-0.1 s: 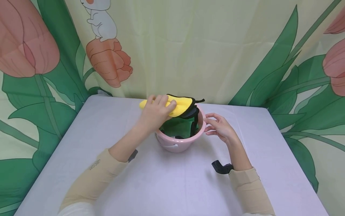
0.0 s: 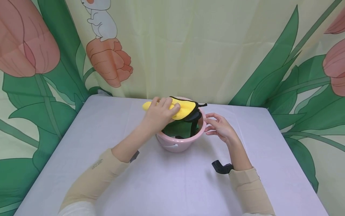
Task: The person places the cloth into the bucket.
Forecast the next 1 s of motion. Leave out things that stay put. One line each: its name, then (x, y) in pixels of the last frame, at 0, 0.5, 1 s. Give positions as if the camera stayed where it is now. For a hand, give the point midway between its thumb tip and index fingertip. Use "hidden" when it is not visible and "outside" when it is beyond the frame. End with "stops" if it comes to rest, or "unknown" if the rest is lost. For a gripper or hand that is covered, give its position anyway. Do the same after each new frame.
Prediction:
yellow cloth with black trim: (177, 110) (179, 116) (180, 119)
left hand: (177, 111) (184, 122) (189, 128)

